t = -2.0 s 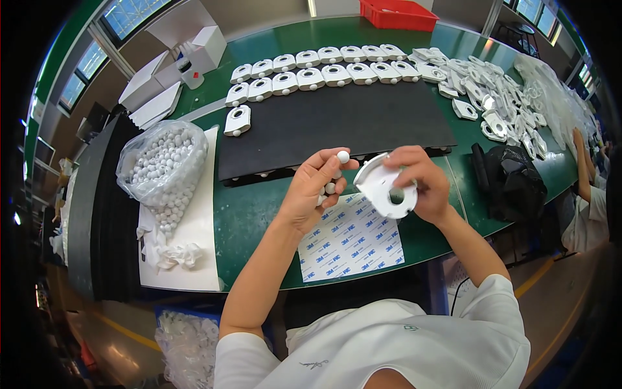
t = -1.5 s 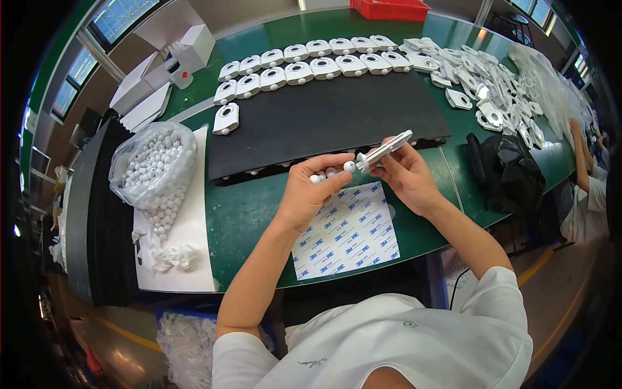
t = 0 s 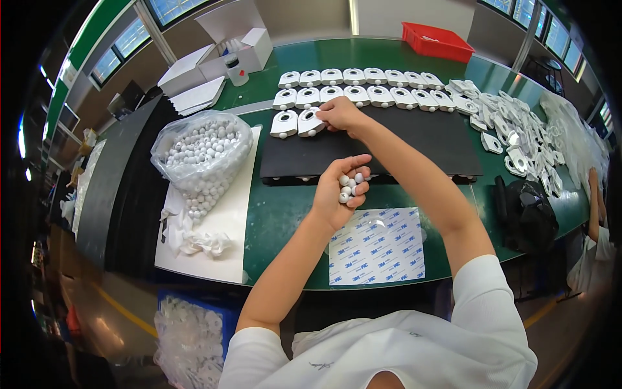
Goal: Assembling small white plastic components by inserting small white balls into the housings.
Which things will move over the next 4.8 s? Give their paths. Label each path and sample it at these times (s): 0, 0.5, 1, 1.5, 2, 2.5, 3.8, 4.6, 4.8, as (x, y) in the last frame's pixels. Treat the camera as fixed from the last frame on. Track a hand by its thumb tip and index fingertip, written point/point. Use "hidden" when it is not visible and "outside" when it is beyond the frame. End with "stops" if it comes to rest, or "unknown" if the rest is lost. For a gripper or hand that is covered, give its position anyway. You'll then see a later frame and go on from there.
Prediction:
white plastic housing: (492, 143) (487, 143) (484, 144) (455, 155) (389, 220) (386, 227) (423, 190) (418, 174) (414, 177)
handful of small white balls: (349, 188) (351, 186) (352, 187) (348, 189) (354, 193) (355, 195) (357, 194) (367, 194) (367, 194)
left hand: (349, 159)/(366, 158) (361, 171)/(365, 154) (356, 157)/(370, 163) (360, 161)/(365, 147) (367, 164)/(373, 161) (371, 168)/(377, 155) (382, 178)/(384, 170) (397, 200)/(392, 188) (398, 209)/(392, 194)
right hand: (315, 115)/(317, 115) (440, 102)/(439, 98) (480, 141)/(496, 143) (468, 162)/(463, 155) (400, 224)/(398, 218) (400, 227)/(397, 218) (420, 195)/(424, 187) (418, 183)/(412, 170) (417, 187)/(409, 171)

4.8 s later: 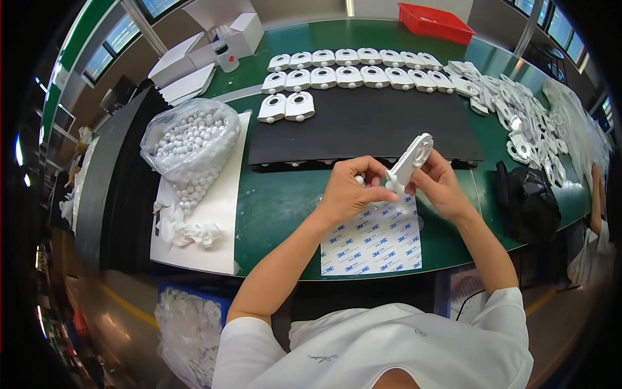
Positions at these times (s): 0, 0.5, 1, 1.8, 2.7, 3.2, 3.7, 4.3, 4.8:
white plastic housing: (409, 163) (333, 106) (326, 105) stops
white plastic housing: hidden hidden hidden hidden (530, 112) (477, 192) (479, 190) (452, 182) (388, 205)
handful of small white balls: (360, 181) (352, 183) (341, 183) (356, 187) (358, 176) (358, 177) (354, 175) (353, 178) (347, 182)
left hand: (393, 198)/(386, 181) (362, 146)/(369, 168) (353, 166)/(359, 155) (372, 167)/(376, 156) (366, 147)/(371, 142) (365, 137)/(376, 154) (370, 148)/(369, 147) (371, 152)/(374, 142) (362, 150)/(368, 144)
right hand: (413, 173)/(405, 156) (339, 102)/(342, 97) (394, 90)/(397, 77) (558, 146)/(550, 176) (517, 116)/(522, 97) (479, 196)/(479, 171) (481, 195)/(484, 183) (465, 189)/(464, 179) (401, 209)/(398, 201)

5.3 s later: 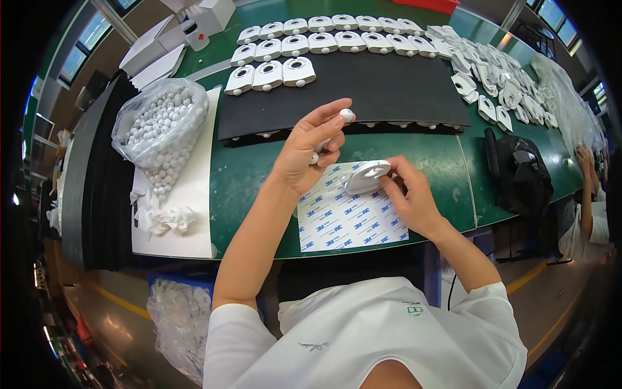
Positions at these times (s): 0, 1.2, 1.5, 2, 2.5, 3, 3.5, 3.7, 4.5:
white plastic housing: (367, 177) (392, 155) (402, 115) (387, 121) (351, 66) (331, 67) stops
white plastic housing: (463, 84) (463, 84) (463, 84) (463, 84) (463, 84) (463, 84) (462, 86) (492, 80) (371, 169)
handful of small white balls: (319, 152) (324, 160) (328, 162) (328, 157) (327, 152) (327, 159) (323, 159) (331, 161) (318, 150)
left hand: (340, 119)/(347, 102) (350, 128)/(356, 115) (355, 132)/(359, 124) (361, 139)/(356, 144) (322, 106)/(346, 130) (341, 131)/(350, 125) (333, 115)/(348, 130) (343, 113)/(359, 121) (333, 110)/(343, 109)
right hand: (384, 180)/(381, 171) (406, 154)/(410, 151) (400, 124)/(399, 111) (390, 133)/(385, 113) (359, 67)/(359, 57) (359, 61)/(358, 57) (479, 100)/(461, 85) (494, 102)/(489, 94) (385, 176)/(381, 167)

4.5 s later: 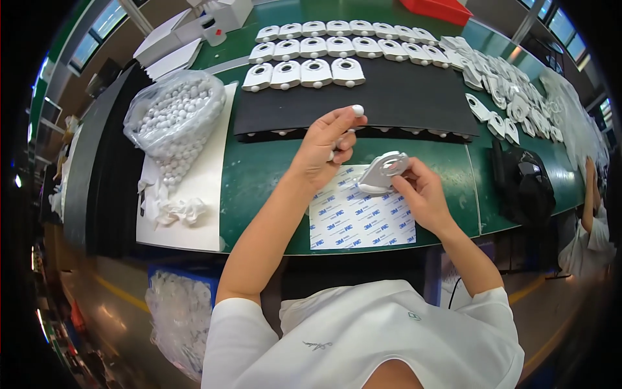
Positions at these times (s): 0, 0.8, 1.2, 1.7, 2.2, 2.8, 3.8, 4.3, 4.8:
white plastic housing: (382, 172) (371, 187) (425, 159) (414, 156) (420, 110) (410, 120) (385, 73) (379, 72) (379, 72)
handful of small white balls: (332, 151) (337, 152) (338, 163) (345, 159) (342, 163) (346, 145) (339, 158) stops
left hand: (349, 112)/(359, 112) (355, 117)/(364, 114) (366, 132)/(371, 122) (368, 129)/(375, 125) (370, 136)/(372, 124) (377, 150)/(368, 134) (362, 142)/(367, 129) (364, 126)/(370, 133) (358, 119)/(367, 122)
right hand: (395, 180)/(391, 170) (389, 189)/(386, 180) (419, 163)/(419, 157) (420, 167)/(425, 161) (415, 123)/(409, 111) (408, 130)/(399, 117) (390, 69)/(390, 64) (471, 84)/(468, 75) (484, 121)/(486, 102)

